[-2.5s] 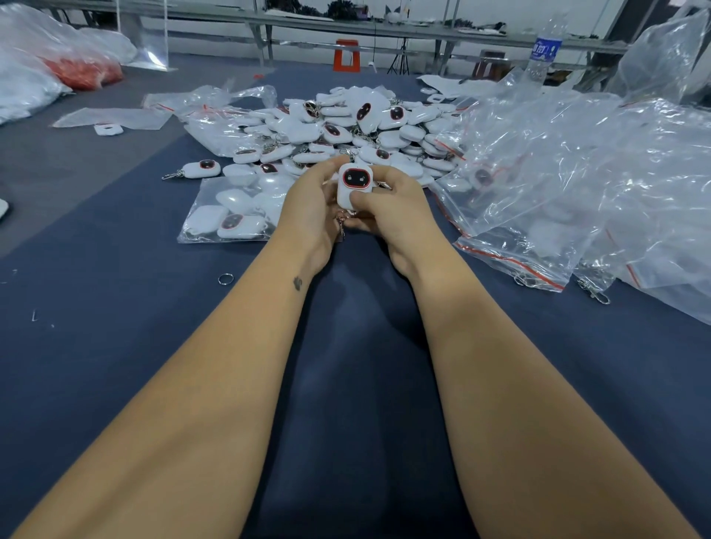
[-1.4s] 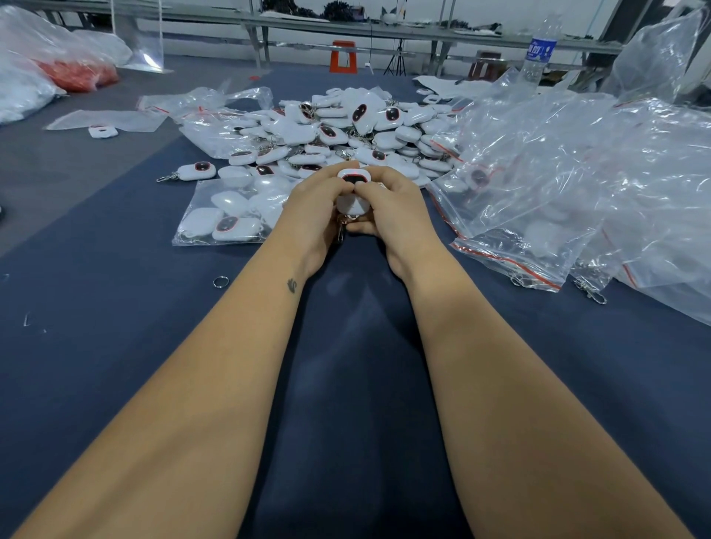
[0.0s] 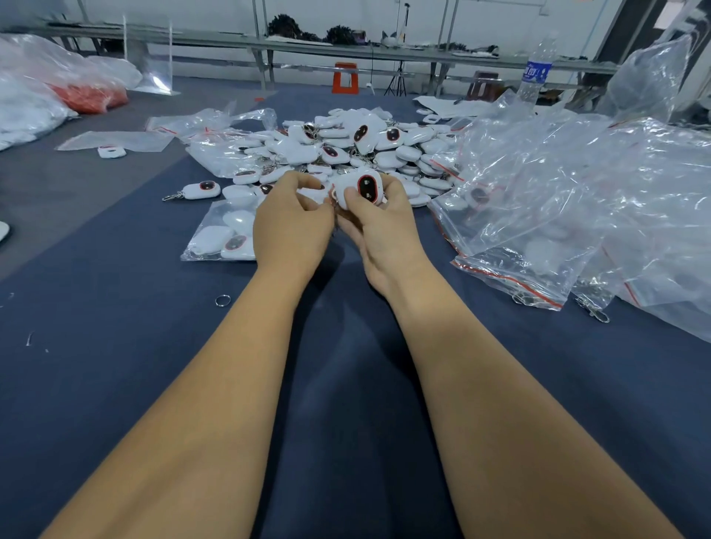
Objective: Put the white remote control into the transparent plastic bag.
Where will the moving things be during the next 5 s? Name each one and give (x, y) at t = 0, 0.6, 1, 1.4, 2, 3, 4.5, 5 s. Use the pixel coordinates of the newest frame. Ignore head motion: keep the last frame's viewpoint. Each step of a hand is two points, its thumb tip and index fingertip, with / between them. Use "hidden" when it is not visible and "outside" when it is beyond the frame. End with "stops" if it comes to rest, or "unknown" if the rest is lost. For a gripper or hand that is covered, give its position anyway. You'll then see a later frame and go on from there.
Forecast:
white keychain remote: (358, 188) (349, 189) (338, 196) hidden hidden hidden hidden hidden
white keychain remote: hidden hidden hidden (378, 208) (379, 207) (357, 207) (359, 211) (354, 212)
left hand: (325, 202)/(322, 183) (337, 221)/(328, 185) (320, 201)/(319, 163) (301, 188)/(313, 171) (292, 176)/(300, 163) (328, 199)/(338, 192) (349, 213)/(367, 192) (348, 212)/(360, 193)
right hand: (345, 192)/(356, 179) (358, 181)/(349, 184) (347, 203)/(353, 198) (370, 214)/(356, 192) (370, 219)/(387, 178) (348, 213)/(357, 200) (361, 212)/(354, 199) (358, 212)/(347, 200)

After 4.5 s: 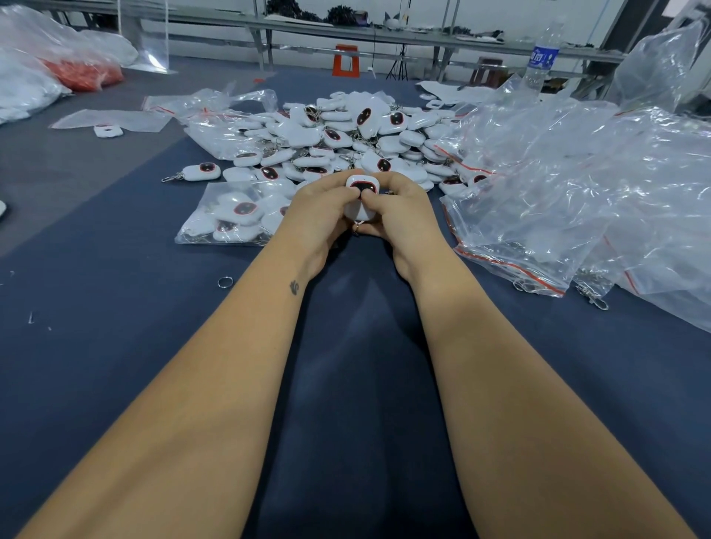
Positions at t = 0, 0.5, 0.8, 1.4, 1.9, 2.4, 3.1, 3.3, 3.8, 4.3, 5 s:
clear zip bag with red seal: (235, 213) (235, 213) (235, 213) (220, 217) (221, 215) (225, 216) (205, 218) (209, 217) (225, 216) stops
white keychain remote: (362, 196) (357, 196) (358, 196) (373, 173) (341, 179) (304, 177) hidden hidden hidden hidden hidden
white keychain remote: (348, 192) (348, 192) (348, 192) (348, 192) (348, 192) (348, 192) (348, 192) (348, 192) (346, 205) (345, 209) (351, 190)
left hand: (352, 197)/(370, 177) (351, 196)/(364, 177) (351, 193)/(361, 174) (333, 215)/(307, 207) (310, 180)/(317, 182) (326, 163)/(334, 166) (283, 208)/(291, 192) (315, 175)/(302, 166) (334, 201)/(341, 201) (316, 205)/(342, 186) (350, 187)/(365, 183)
right hand: (363, 197)/(357, 184) (360, 197)/(350, 184) (362, 196)/(351, 183) (376, 174)/(381, 164) (343, 186)/(347, 174) (330, 201)/(319, 200) (339, 209)/(349, 169) (340, 213)/(351, 175) (358, 203)/(352, 200) (341, 214)/(359, 213) (347, 200)/(345, 186)

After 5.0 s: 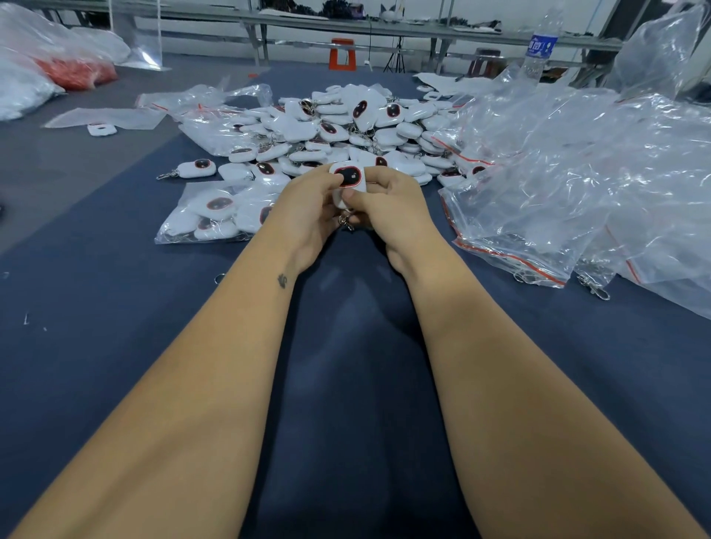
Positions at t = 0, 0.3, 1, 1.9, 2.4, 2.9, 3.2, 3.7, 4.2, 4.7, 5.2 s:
white keychain remote: (348, 183) (351, 182) (352, 187) (352, 192) (362, 176) (365, 171) (375, 161) hidden hidden hidden (250, 214)
left hand: (347, 181)/(362, 175) (349, 183)/(371, 168) (345, 186)/(367, 168) (342, 193)/(360, 173) (332, 157)/(347, 143) (301, 198)/(296, 213) (325, 184)/(334, 193) (331, 173)/(342, 172) (334, 202)/(335, 193) (300, 170)/(289, 123) (308, 154)/(314, 155)
right hand: (344, 194)/(342, 180) (345, 194)/(346, 181) (355, 181)/(347, 179) (355, 190)/(347, 186) (352, 187)/(361, 173) (358, 179)/(367, 171) (366, 170)/(379, 159) (338, 178)/(323, 172) (382, 200)/(374, 184) (346, 201)/(354, 167) (342, 209)/(353, 185)

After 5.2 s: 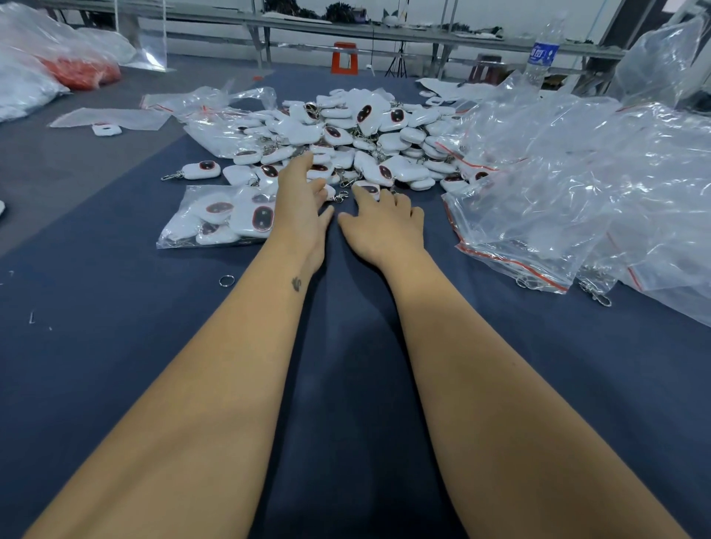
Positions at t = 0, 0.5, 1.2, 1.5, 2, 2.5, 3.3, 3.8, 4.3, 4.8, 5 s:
clear zip bag with red seal: (222, 217) (222, 217) (222, 217) (222, 217) (222, 217) (222, 217) (222, 217) (222, 217) (207, 220) (217, 217) (230, 217)
white keychain remote: (368, 191) (363, 202) (355, 187) (358, 187) (359, 190) (357, 194) (356, 196) (360, 194) (363, 182) (368, 161) (355, 173)
left hand: (314, 158)/(319, 159) (333, 190)/(345, 163) (357, 209)/(355, 175) (357, 203)/(362, 175) (355, 200)/(361, 179) (348, 202)/(356, 177) (349, 196)/(354, 182) (360, 188)/(360, 177) (307, 201)/(291, 183) (313, 184)/(325, 163) (319, 179)/(330, 154)
right hand: (346, 212)/(357, 189) (361, 207)/(371, 185) (356, 205)/(353, 179) (354, 198)/(355, 175) (361, 205)/(358, 181) (357, 192)/(351, 178) (357, 196)/(347, 182) (358, 192)/(351, 183) (367, 179)/(368, 179) (370, 171)/(369, 165) (361, 181)/(360, 174)

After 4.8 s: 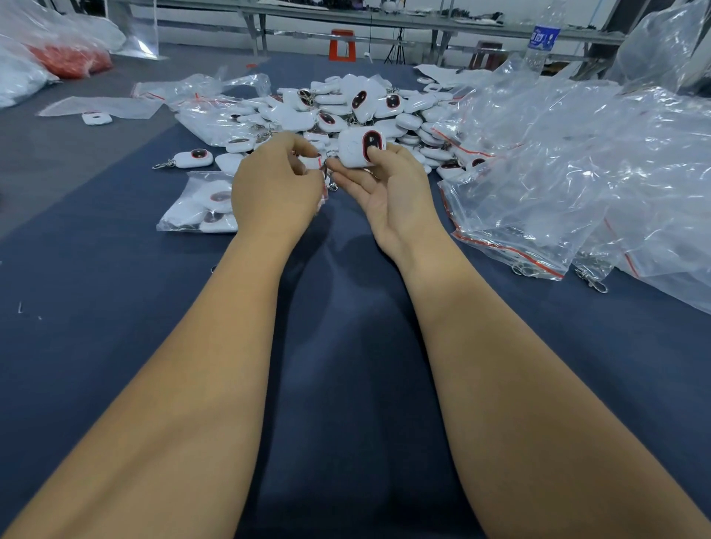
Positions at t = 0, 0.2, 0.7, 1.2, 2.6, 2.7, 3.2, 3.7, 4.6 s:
clear zip bag with red seal: (207, 204) (219, 204) stops
white keychain remote: (361, 147) (348, 158) hidden hidden hidden hidden hidden hidden hidden
white keychain remote: hidden hidden hidden (370, 176) (357, 196) (358, 198) (347, 182) stops
left hand: (305, 171)/(317, 150) (311, 166)/(322, 140) (328, 161)/(343, 144) (315, 198)/(330, 192) (349, 211)/(352, 179) (347, 209)/(350, 175) (335, 175)/(343, 146) (345, 178)/(363, 167) (337, 188)/(357, 164)
right hand: (363, 157)/(362, 151) (355, 168)/(353, 160) (334, 198)/(321, 192) (383, 191)/(382, 158) (354, 196)/(354, 182) (352, 200)/(353, 174) (352, 196)/(345, 180) (351, 188)/(350, 172) (355, 178)/(344, 171)

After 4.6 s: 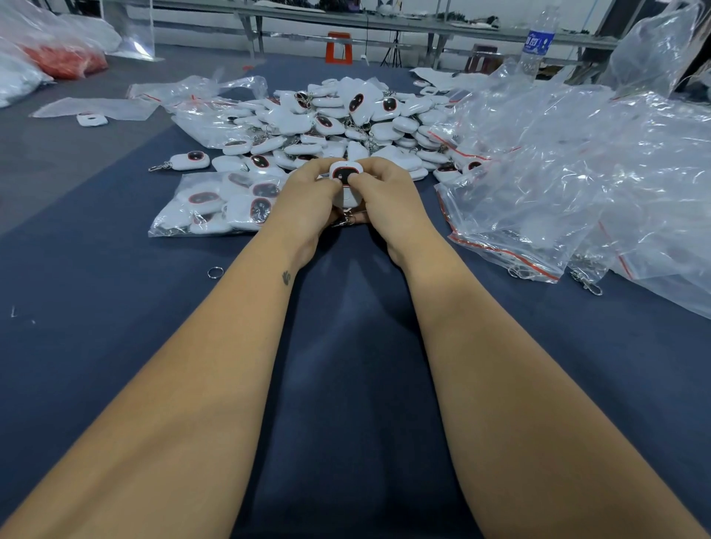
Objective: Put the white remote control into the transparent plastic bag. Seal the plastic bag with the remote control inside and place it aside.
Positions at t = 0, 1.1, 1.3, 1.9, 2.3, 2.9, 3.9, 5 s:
clear zip bag with red seal: (217, 204) (217, 204) (217, 204) (199, 208) (206, 204) (242, 206) (348, 237) (340, 224)
white keychain remote: (347, 183) (349, 185) (349, 185) (361, 166) (363, 151) hidden hidden hidden
left hand: (334, 191)/(354, 167) (342, 186)/(355, 165) (341, 185)/(355, 165) (306, 171)/(292, 160) (309, 175)/(311, 178) (324, 142)/(338, 137) (357, 153)/(372, 190) (302, 155)/(314, 168)
right hand: (353, 181)/(342, 174) (352, 185)/(343, 177) (352, 184)/(343, 177) (348, 183)/(364, 164) (344, 166)/(359, 152) (329, 149)/(327, 176) (371, 161)/(370, 169) (378, 161)/(383, 168)

